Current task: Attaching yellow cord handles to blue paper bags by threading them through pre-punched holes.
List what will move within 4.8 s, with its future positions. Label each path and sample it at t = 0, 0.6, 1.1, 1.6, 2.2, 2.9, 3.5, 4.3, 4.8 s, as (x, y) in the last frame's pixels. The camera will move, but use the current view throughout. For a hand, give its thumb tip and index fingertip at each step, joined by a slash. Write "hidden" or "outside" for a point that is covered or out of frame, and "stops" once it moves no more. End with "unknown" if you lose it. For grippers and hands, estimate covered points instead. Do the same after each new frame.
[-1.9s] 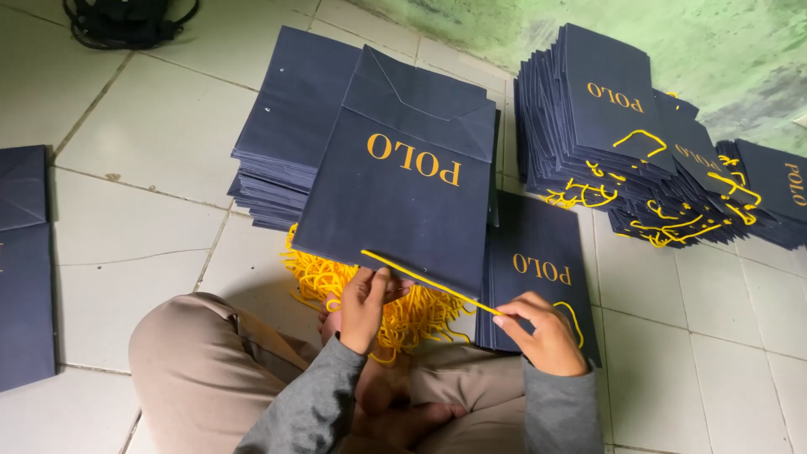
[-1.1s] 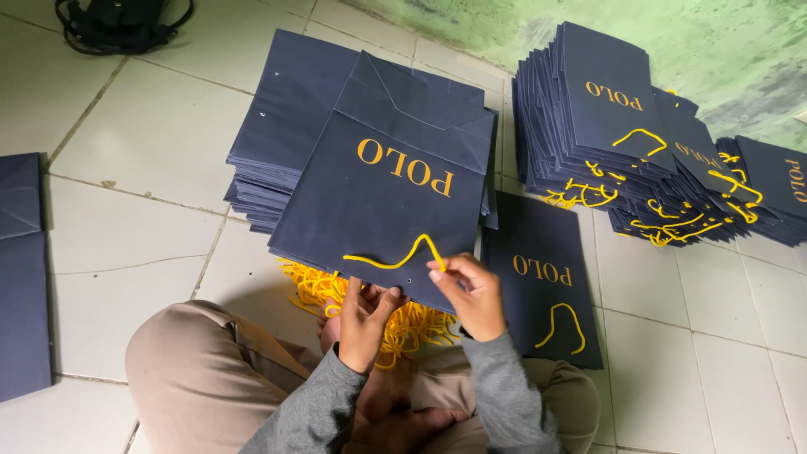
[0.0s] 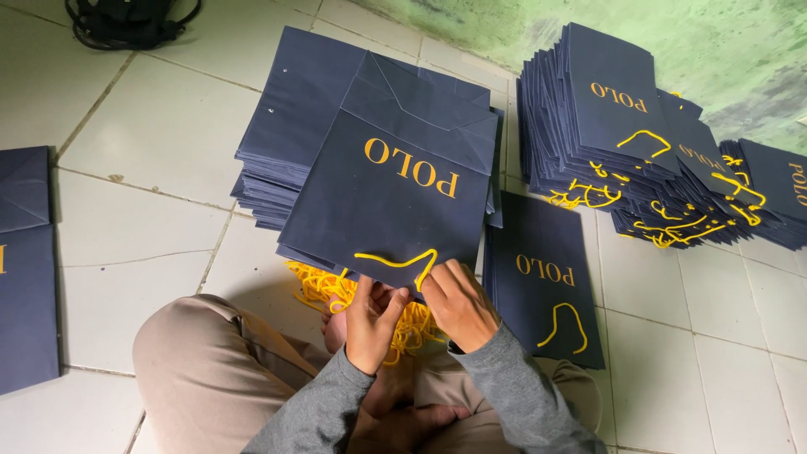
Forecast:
navy POLO paper bag: (398, 180) (400, 181) (398, 177) (396, 178) (395, 176) (396, 176) (396, 175) (402, 154) (400, 154)
yellow cord: (410, 261) (414, 258) (413, 254) (414, 252) (405, 251) (407, 252) (407, 249) (407, 238) (396, 237)
left hand: (401, 293)/(375, 259) (400, 297)/(390, 266) (393, 294)/(382, 261) (393, 291)/(389, 267) (390, 288)/(374, 256) (392, 290)/(386, 262) (400, 284)/(389, 261) (421, 373)/(426, 372) (403, 312)/(406, 319)
right hand: (426, 282)/(427, 288) (413, 280)/(417, 277) (406, 273)/(406, 274) (406, 271)/(416, 272) (415, 277)/(409, 275) (409, 274)/(419, 279) (414, 303)/(419, 276) (437, 253)/(431, 249) (428, 321)/(423, 313)

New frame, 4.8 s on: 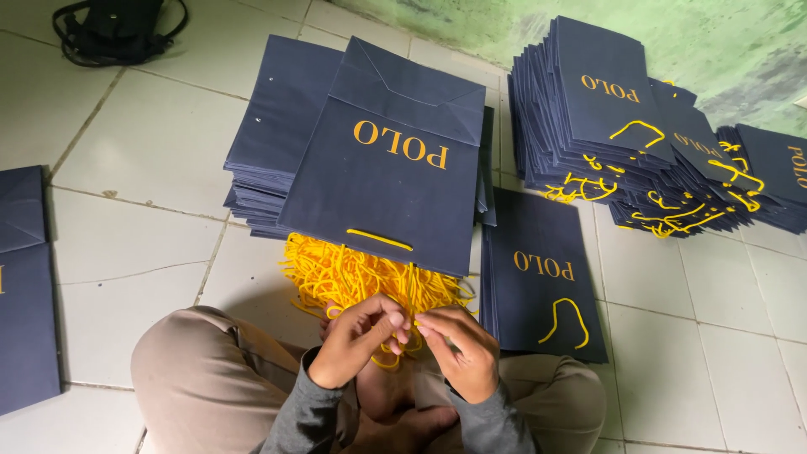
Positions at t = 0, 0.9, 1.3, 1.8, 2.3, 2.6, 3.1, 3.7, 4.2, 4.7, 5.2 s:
left hand: (399, 317)/(402, 323) (383, 296)/(385, 295) (375, 295)/(383, 291) (385, 294)/(384, 287) (375, 287)/(378, 285) (371, 289)/(376, 289) (379, 290)/(380, 290) (376, 296)/(379, 293) (387, 303)/(387, 304) (350, 284)/(335, 262) (357, 286)/(364, 282)
right hand: (424, 324)/(418, 317) (390, 286)/(392, 281) (390, 289)/(388, 280) (398, 286)/(395, 286) (401, 290)/(398, 281) (413, 286)/(393, 284) (397, 297)/(392, 283) (400, 291)/(399, 286) (410, 282)/(409, 287) (414, 285)/(408, 284) (392, 309)/(386, 290)

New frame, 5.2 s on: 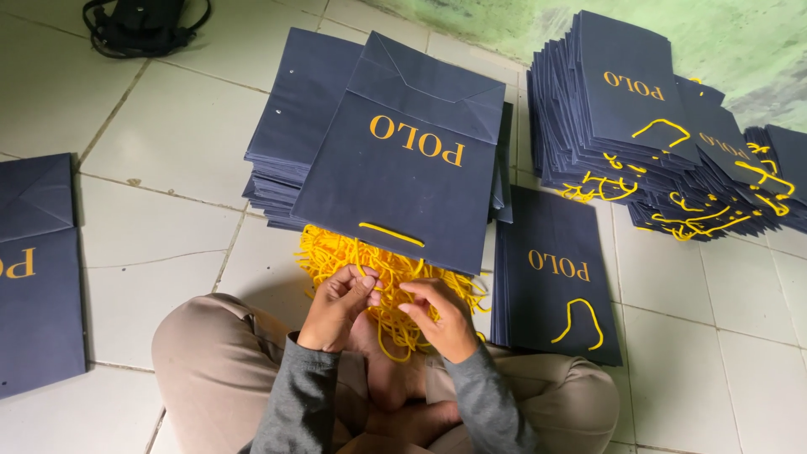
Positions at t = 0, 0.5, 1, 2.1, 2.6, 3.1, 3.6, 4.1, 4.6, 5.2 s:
yellow cord: (392, 233) (392, 235) (388, 235) (373, 231) (372, 233) (397, 242) (413, 232) (415, 231) (422, 231) (425, 224)
left hand: (371, 278)/(377, 275) (354, 270)/(353, 259) (347, 267)/(347, 260) (346, 263)/(345, 256) (348, 264)/(342, 255) (346, 263)/(337, 250) (344, 266)/(339, 252) (364, 268)/(355, 249) (366, 270)/(360, 261) (365, 271)/(359, 256)
right hand: (405, 302)/(399, 283) (383, 289)/(383, 285) (356, 255)/(345, 244) (361, 251)/(356, 252) (357, 256)/(354, 253) (361, 264)/(350, 248) (376, 251)/(358, 256) (375, 252)/(364, 252) (378, 245)/(374, 247) (375, 253)/(368, 254)

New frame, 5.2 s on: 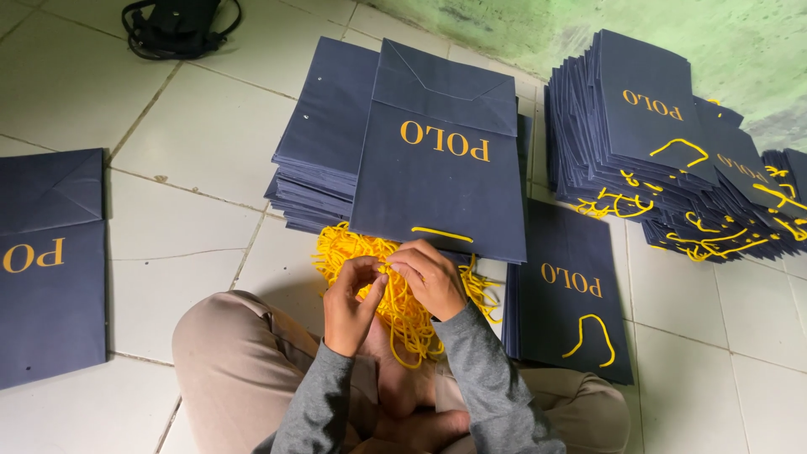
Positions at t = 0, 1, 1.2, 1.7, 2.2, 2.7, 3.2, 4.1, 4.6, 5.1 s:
navy POLO paper bag: (441, 151) (441, 151) (441, 151) (441, 151) (441, 151) (452, 154) (449, 155) (439, 158) (437, 158) (460, 151)
yellow cord: (443, 233) (444, 233) (444, 234) (446, 233) (444, 235) (431, 236) (462, 221) (482, 188) (507, 204) (507, 204)
left hand: (382, 277)/(377, 261) (378, 275)/(381, 276) (378, 275)/(382, 275) (395, 278)/(387, 264) (378, 279)/(379, 277) (418, 279)/(407, 244) (414, 279)/(397, 236) (434, 292)/(441, 268) (458, 273)/(464, 261) (484, 267)/(487, 247)
right hand: (393, 259)/(386, 260) (394, 267)/(384, 270) (394, 266)/(383, 270) (396, 264)/(392, 267) (395, 261)/(392, 264) (430, 237)/(429, 233) (478, 227)/(470, 222) (489, 212)/(497, 195) (369, 246)/(354, 203) (449, 196)/(437, 160)

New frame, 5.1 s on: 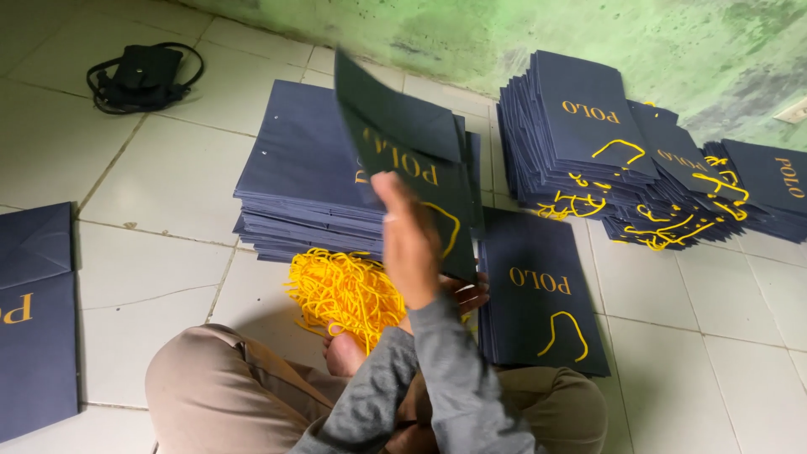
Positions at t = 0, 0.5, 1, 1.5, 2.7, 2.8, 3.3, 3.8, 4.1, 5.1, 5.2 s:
navy POLO paper bag: (410, 170) (411, 145) (391, 184) (391, 184) (391, 184) (391, 184) (390, 181) (389, 185) (386, 190) stops
yellow cord: hidden hidden hidden (380, 333) (394, 316) (402, 300) (370, 260) (365, 262) (373, 269) (395, 289) (395, 289)
left hand: (449, 277)/(451, 257) (322, 269)/(307, 251) (330, 298)/(330, 289) (372, 329)/(374, 322) (376, 302)/(384, 302) (363, 298)/(371, 288) (371, 279)/(371, 268) (374, 278)/(369, 267) (371, 285)/(368, 276) (363, 286)/(371, 280) (361, 284)/(370, 279)
right hand: (395, 212)/(378, 180) (486, 278)/(505, 261) (394, 333)/(395, 319) (389, 342)/(384, 338) (403, 318)/(401, 312) (407, 299)/(404, 293) (376, 259)/(370, 253) (375, 264)/(366, 259) (372, 269)/(361, 266) stops

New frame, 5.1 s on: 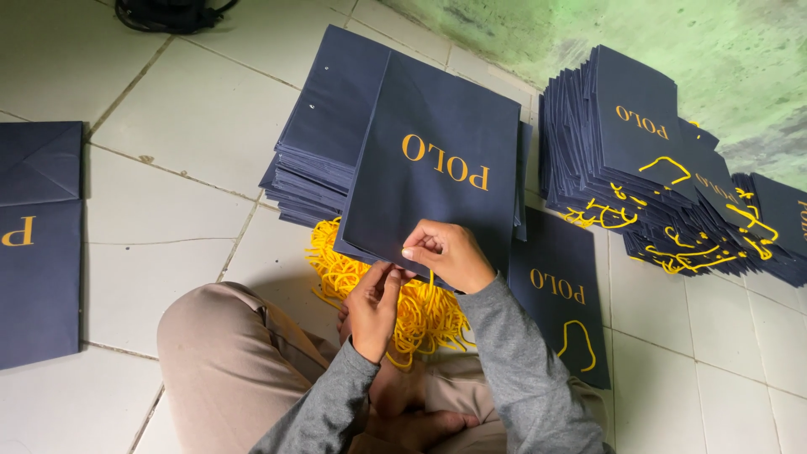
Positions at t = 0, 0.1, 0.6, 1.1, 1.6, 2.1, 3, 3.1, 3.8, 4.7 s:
yellow cord: (431, 276) (432, 277) (422, 252) (409, 259) (439, 268) (464, 270) (442, 293) (443, 294) (440, 309) (430, 324)
left hand: (398, 268)/(407, 263) (394, 265)/(404, 262) (395, 254)/(396, 259) (390, 348)/(398, 347) (370, 318)/(374, 310) (431, 297)/(444, 293) (426, 286)/(435, 286) (425, 286)/(434, 285) (436, 289)/(437, 289) (427, 297)/(429, 298)
right hand: (406, 253)/(405, 247) (408, 251)/(403, 245) (423, 271)/(431, 220) (419, 276)/(422, 227) (480, 290)/(472, 269) (520, 289)/(516, 290) (457, 284)/(456, 262) (457, 285)/(454, 261) (455, 285)/(454, 257) (452, 284)/(450, 246)

